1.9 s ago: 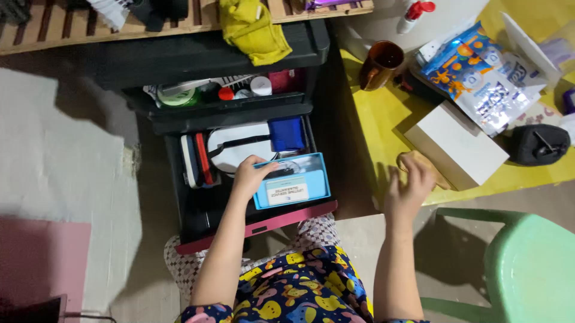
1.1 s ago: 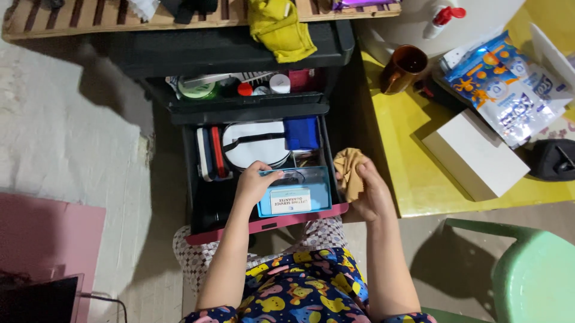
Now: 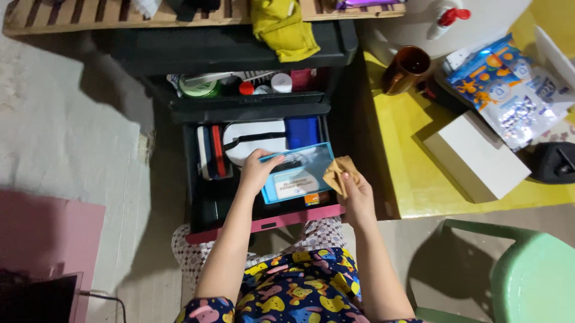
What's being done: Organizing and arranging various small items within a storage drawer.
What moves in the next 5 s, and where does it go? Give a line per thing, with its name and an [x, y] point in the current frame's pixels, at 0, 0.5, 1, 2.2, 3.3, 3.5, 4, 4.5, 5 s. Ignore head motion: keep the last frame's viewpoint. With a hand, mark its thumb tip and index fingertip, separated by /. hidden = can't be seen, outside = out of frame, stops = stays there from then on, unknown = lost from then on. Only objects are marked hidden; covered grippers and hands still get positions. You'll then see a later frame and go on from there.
light blue box tray: [298, 173] [387, 172] [416, 166] [410, 161] stops
tan cleaning cloth: [341, 175] [426, 188] [412, 182] [307, 183] [309, 189] [302, 183] [305, 182] [302, 180] [301, 176]
black-armed eyeglasses: [295, 160] [391, 159] [409, 155] [413, 150] stops
left hand: [281, 157]/[271, 158] [381, 150]/[364, 142] [399, 143]/[395, 127] [299, 154]/[299, 154] [301, 179]/[305, 180] [286, 171]/[289, 173] [302, 179]/[303, 182] [267, 160]/[270, 163] [268, 172]/[262, 177]
right hand: [344, 175]/[337, 170] [430, 188]/[435, 175] [429, 194]/[439, 169] [324, 179]/[313, 179] [310, 185]/[313, 177] [329, 177]/[328, 176] [309, 182]/[306, 185] [338, 171]/[329, 168] [325, 183]/[328, 168]

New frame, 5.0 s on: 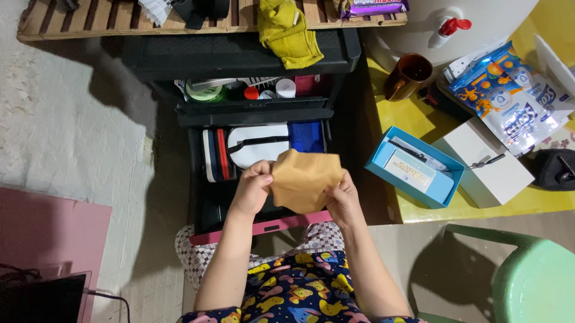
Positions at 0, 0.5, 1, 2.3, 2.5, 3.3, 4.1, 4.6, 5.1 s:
tan cleaning cloth: [305, 180] [296, 177] [318, 189] [299, 181] [298, 182] [298, 173] [304, 178] [302, 172] [301, 170]
left hand: [271, 175]/[265, 181] [271, 181]/[277, 176] [284, 167]/[287, 158] [263, 167]/[258, 169] [268, 174]/[269, 157] [271, 174]/[268, 160] [282, 173]/[286, 171] [276, 172]/[274, 160] [274, 173]/[275, 158]
right hand: [328, 187]/[332, 172] [324, 183]/[318, 173] [345, 165]/[312, 159] [314, 191]/[311, 173] [320, 187]/[319, 169] [324, 180]/[327, 161] stops

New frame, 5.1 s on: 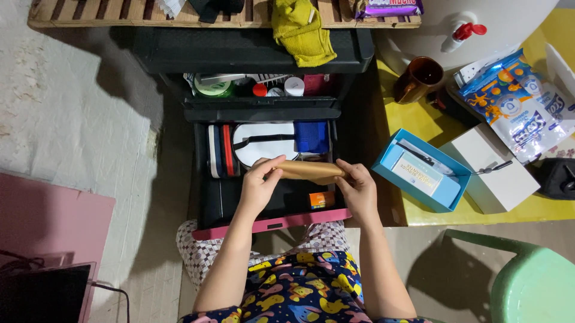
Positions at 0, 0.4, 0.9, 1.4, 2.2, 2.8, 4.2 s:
tan cleaning cloth: [308, 170] [307, 171] [303, 177] [306, 174] [313, 194] [299, 184] [304, 191]
left hand: [282, 171]/[283, 157] [279, 171]/[278, 162] [277, 171]/[277, 160] [279, 171]/[277, 163] [298, 203]/[296, 180] [301, 179]/[302, 172] [281, 192]/[293, 195]
right hand: [334, 179]/[338, 160] [334, 179]/[335, 165] [335, 178]/[334, 166] [334, 179]/[333, 167] [324, 179]/[321, 176] [340, 173]/[305, 176] [330, 190]/[318, 188]

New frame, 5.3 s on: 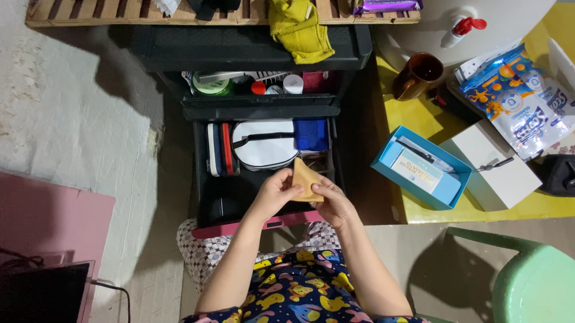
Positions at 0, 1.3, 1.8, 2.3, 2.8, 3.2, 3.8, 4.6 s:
tan cleaning cloth: [305, 182] [319, 190] [372, 181] [414, 144] [429, 140] [431, 145] [422, 154] [422, 153]
black-armed eyeglasses: [424, 156] [424, 156] [424, 156] [424, 161] [428, 164] [427, 164] [429, 163] [437, 166]
left hand: [303, 186]/[302, 181] [302, 183]/[313, 187] [363, 179]/[364, 173] [400, 145]/[401, 138] [418, 132]/[425, 126] [422, 134]/[428, 133] [415, 142]/[417, 143] [415, 160]/[422, 156]
right hand: [314, 184]/[309, 174] [326, 187]/[326, 172] [386, 180]/[384, 171] [423, 173]/[430, 168] [417, 174]/[432, 169] [414, 173]/[439, 158] [417, 172]/[431, 160] [453, 178]/[475, 166]

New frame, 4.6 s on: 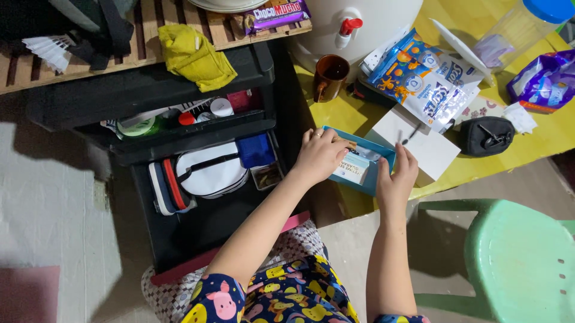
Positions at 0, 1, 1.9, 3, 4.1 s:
light blue box tray: [358, 162] [355, 161] [358, 160] [350, 158] [336, 133]
white box sleeve: [416, 144] [416, 144] [438, 168] [419, 183] [379, 163]
left hand: [345, 153]/[350, 147] [347, 152]/[350, 138] [346, 147]/[349, 136] [335, 145]/[339, 135] [343, 145]/[345, 134]
right hand: [383, 160]/[398, 144] [380, 159]/[380, 150] [459, 196]/[470, 182] [456, 201]/[462, 185] [408, 172]/[421, 151]

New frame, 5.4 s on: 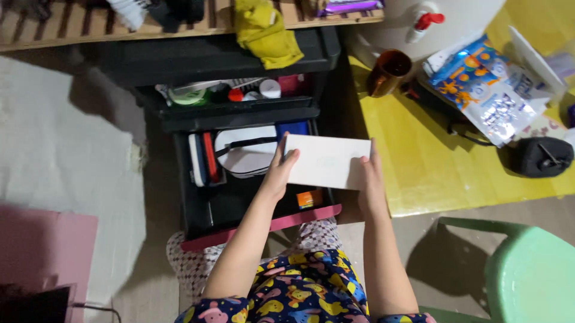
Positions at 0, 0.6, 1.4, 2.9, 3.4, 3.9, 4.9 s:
white box sleeve: [327, 161] [251, 189] [244, 210] [229, 210] stops
blue and white Scott's pouch: [476, 93] [476, 93] [476, 93] [476, 93] [476, 93] [434, 146] [395, 137]
left hand: [299, 152]/[287, 135] [234, 182]/[228, 177] [227, 201]/[217, 196] [334, 153]/[329, 155] [401, 168]/[405, 163] [402, 145]/[391, 115] [387, 151]/[377, 146]
right hand: [364, 157]/[373, 140] [283, 181]/[289, 161] [323, 178]/[330, 165] [364, 153]/[360, 144] [476, 138]/[466, 131] [474, 152]/[467, 148] [506, 125]/[505, 113]

